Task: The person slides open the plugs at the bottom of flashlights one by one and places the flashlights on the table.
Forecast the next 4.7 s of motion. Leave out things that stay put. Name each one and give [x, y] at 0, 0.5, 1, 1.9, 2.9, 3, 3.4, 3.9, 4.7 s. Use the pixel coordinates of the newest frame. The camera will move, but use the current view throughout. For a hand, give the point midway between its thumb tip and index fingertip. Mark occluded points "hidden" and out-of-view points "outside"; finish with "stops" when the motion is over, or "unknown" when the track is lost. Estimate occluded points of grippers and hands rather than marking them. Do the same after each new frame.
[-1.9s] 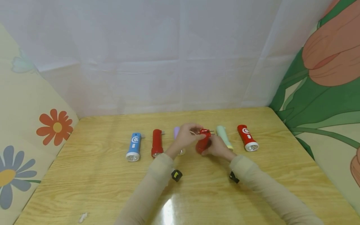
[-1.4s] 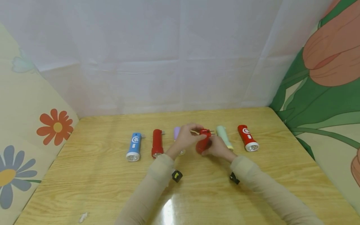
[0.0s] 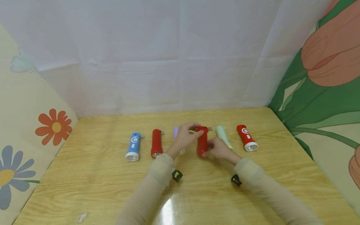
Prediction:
left hand: [204, 129] [204, 129] [204, 130] [200, 129] [200, 131] [201, 131] [201, 132] [199, 134] [198, 135]
right hand: [205, 152] [204, 153] [204, 152] [205, 143] stops

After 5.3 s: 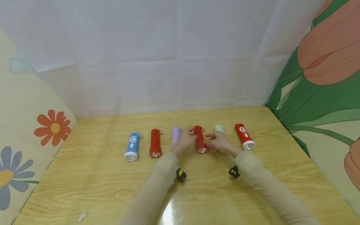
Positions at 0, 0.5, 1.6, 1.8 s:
left hand: [198, 132] [200, 130] [212, 127] [213, 126]
right hand: [206, 139] [215, 135] [230, 134] [230, 136]

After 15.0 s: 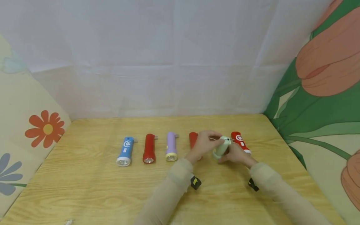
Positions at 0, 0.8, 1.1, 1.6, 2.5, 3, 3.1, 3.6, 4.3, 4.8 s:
left hand: [226, 140] [225, 138] [224, 137] [224, 136] [222, 132] [220, 133] [220, 134] [218, 133] stops

